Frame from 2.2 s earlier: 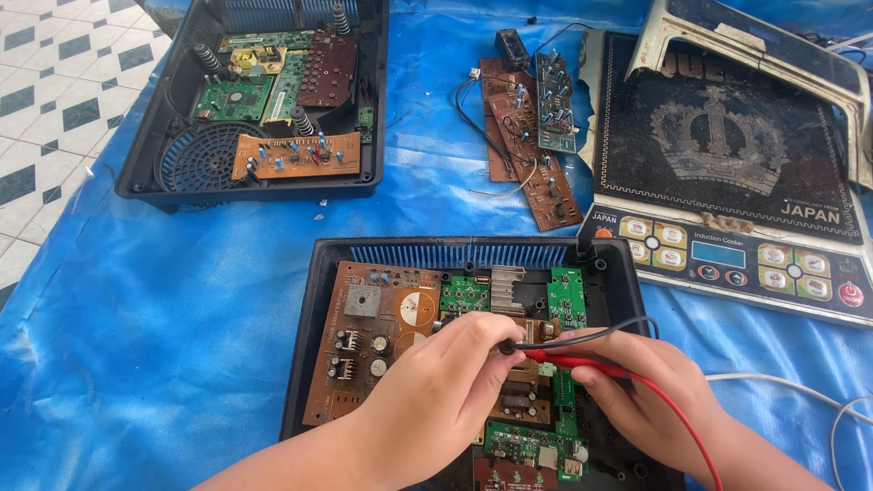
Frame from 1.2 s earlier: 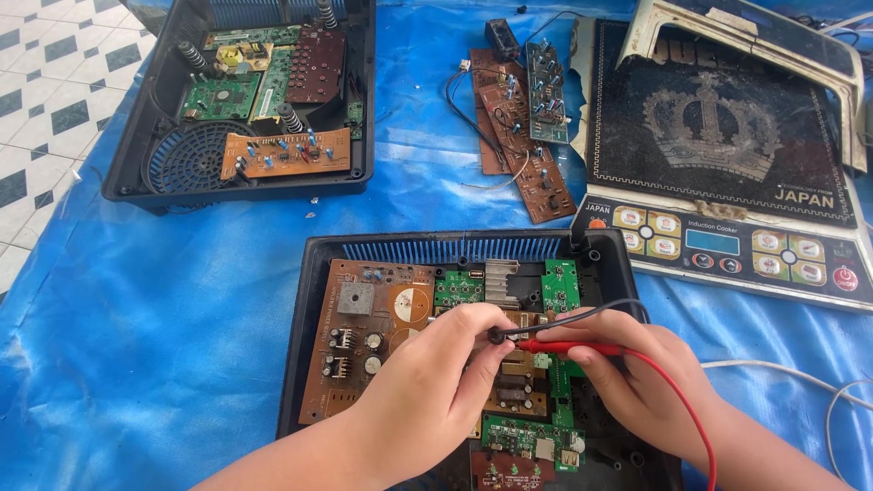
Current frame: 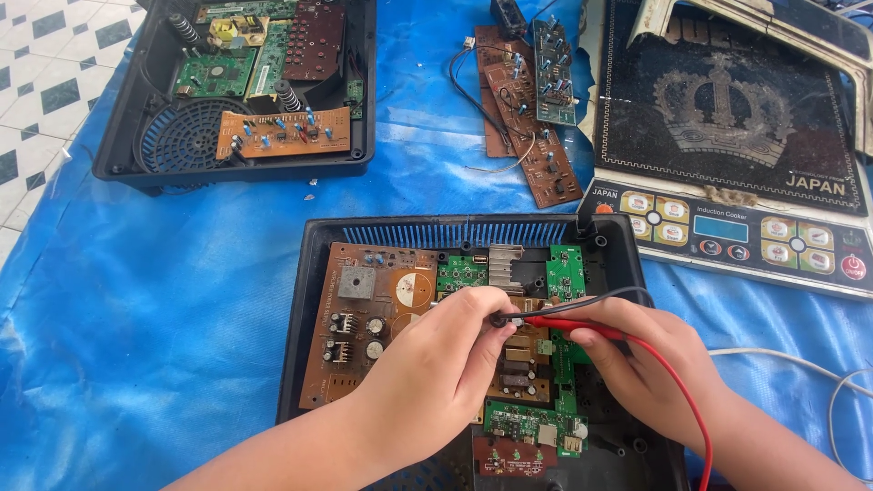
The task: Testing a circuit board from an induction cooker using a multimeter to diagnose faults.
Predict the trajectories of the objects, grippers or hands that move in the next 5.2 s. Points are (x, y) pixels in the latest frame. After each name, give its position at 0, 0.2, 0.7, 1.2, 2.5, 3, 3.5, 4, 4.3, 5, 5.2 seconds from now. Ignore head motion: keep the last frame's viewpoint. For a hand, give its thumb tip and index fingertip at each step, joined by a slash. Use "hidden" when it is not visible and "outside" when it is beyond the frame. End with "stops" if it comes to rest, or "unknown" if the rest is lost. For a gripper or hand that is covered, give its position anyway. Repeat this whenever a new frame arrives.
black multimeter probe: (498, 319) (496, 317) (500, 320) (497, 320) (491, 319) (523, 370) (547, 403) (557, 414) (565, 421) (552, 451) (545, 430)
red multimeter probe: (559, 325) (560, 324) (562, 334) (567, 332) (576, 357) (581, 368) (590, 377) (592, 398) (591, 407) (577, 401) (562, 398)
left hand: (506, 340)/(509, 313) (499, 336)/(509, 311) (505, 339)/(510, 314) (501, 336)/(510, 312) (501, 338)/(506, 305) (533, 388)/(533, 360) (553, 417)/(560, 394) (548, 421)/(560, 406) (538, 414)/(563, 409) (535, 430)/(528, 441) (530, 422)/(532, 426)
right hand: (577, 335)/(560, 314) (576, 336)/(559, 314) (576, 344)/(550, 326) (590, 336)/(563, 321) (605, 360)/(573, 339) (605, 367)/(570, 357) (620, 377)/(586, 357) (601, 412)/(567, 385) (594, 422)/(563, 392) (593, 417)/(564, 393) (597, 412)/(570, 394)

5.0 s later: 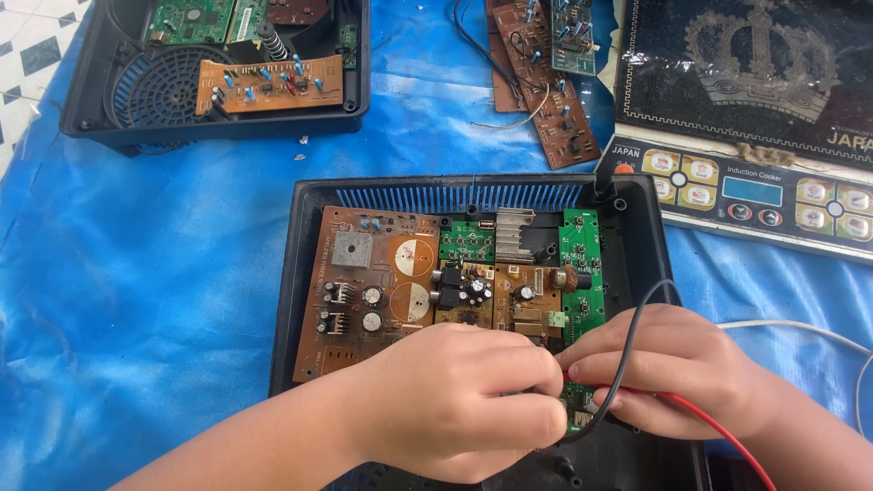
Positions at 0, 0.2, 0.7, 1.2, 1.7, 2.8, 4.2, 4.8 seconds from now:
black multimeter probe: (562, 436) (556, 415) (529, 330) (546, 369) (559, 374) (544, 359) (537, 369) (555, 433)
red multimeter probe: (589, 381) (573, 377) (535, 392) (576, 422) (574, 423) (575, 427) (583, 432) (594, 440)
left hand: (544, 413)/(536, 425) (540, 407)/(541, 410) (536, 341)/(552, 304) (563, 387)/(557, 356) (564, 388)/(568, 363) (547, 372)/(560, 343) (544, 377)/(546, 365) (558, 436)/(529, 433)
right hand: (606, 399)/(575, 371) (612, 394)/(581, 373) (582, 440)/(548, 406) (557, 451)/(531, 417) (554, 445)/(535, 419) (560, 456)/(532, 416) (571, 453)/(536, 410) (555, 451)/(536, 424)

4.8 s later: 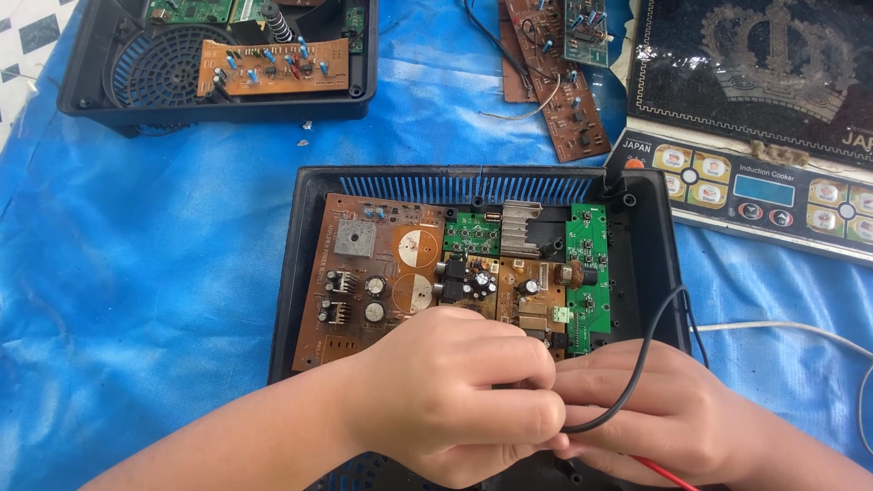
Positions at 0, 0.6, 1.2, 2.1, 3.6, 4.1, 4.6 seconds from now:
black multimeter probe: (562, 428) (568, 448) (571, 430) (551, 383) (484, 280) (511, 276) (505, 279)
red multimeter probe: (600, 436) (597, 436) (597, 429) (593, 431) (558, 295) (530, 252) (526, 260)
left hand: (566, 432)/(535, 428) (550, 433)/(540, 438) (560, 427)/(539, 420) (555, 390)/(536, 385) (497, 288)/(528, 260) (505, 288)/(522, 259) (500, 267)/(511, 257)
right hand: (560, 446)/(541, 419) (560, 446)/(537, 420) (557, 436)/(542, 409) (566, 444)/(539, 403) (630, 344)/(589, 326) (562, 275)/(531, 254) (550, 293)/(534, 269)

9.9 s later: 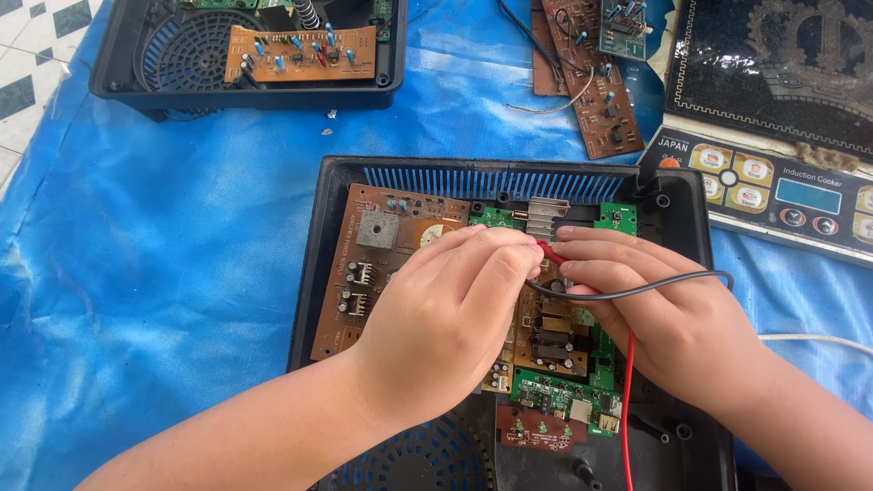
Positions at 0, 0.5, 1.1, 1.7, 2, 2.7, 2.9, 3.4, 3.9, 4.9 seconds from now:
right hand: (578, 295)/(568, 276) (573, 295)/(568, 278) (578, 293)/(568, 270) (580, 292)/(570, 273) (578, 291)/(568, 272) (581, 305)/(567, 275) (573, 304)/(562, 280) (559, 309)/(550, 280) (557, 305)/(553, 276) (566, 293)/(558, 281)

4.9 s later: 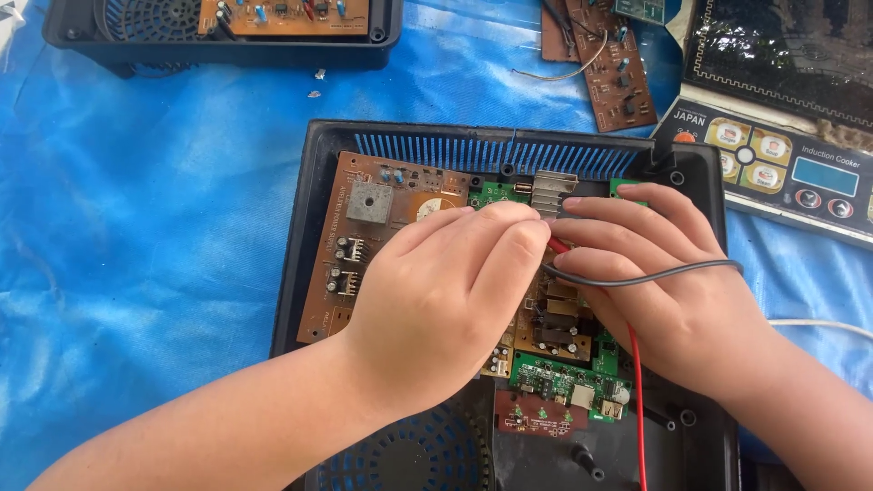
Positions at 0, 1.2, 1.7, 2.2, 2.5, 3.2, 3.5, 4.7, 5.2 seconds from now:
black multimeter probe: (544, 266) (442, 140) (432, 165) (436, 173) (434, 176) (433, 175) (440, 190) (444, 194) (447, 198)
red multimeter probe: (558, 247) (512, 195) (490, 200) (469, 187) (466, 188) (466, 188) (480, 202) (456, 213) (455, 215)
left hand: (540, 244)/(540, 235) (453, 152)/(487, 113) (430, 166)/(470, 147) (434, 169)/(475, 160) (435, 166)/(473, 158) (429, 165)/(472, 158) (439, 178)/(476, 173) (442, 180)/(479, 177) (446, 191)/(482, 180)
right hand: (574, 273)/(566, 260) (554, 257)/(523, 222) (537, 252)/(511, 221) (528, 253)/(490, 218) (520, 246)/(481, 221) (519, 246)/(482, 219) (534, 240)/(489, 233) (504, 264)/(465, 218) (500, 264)/(460, 212)

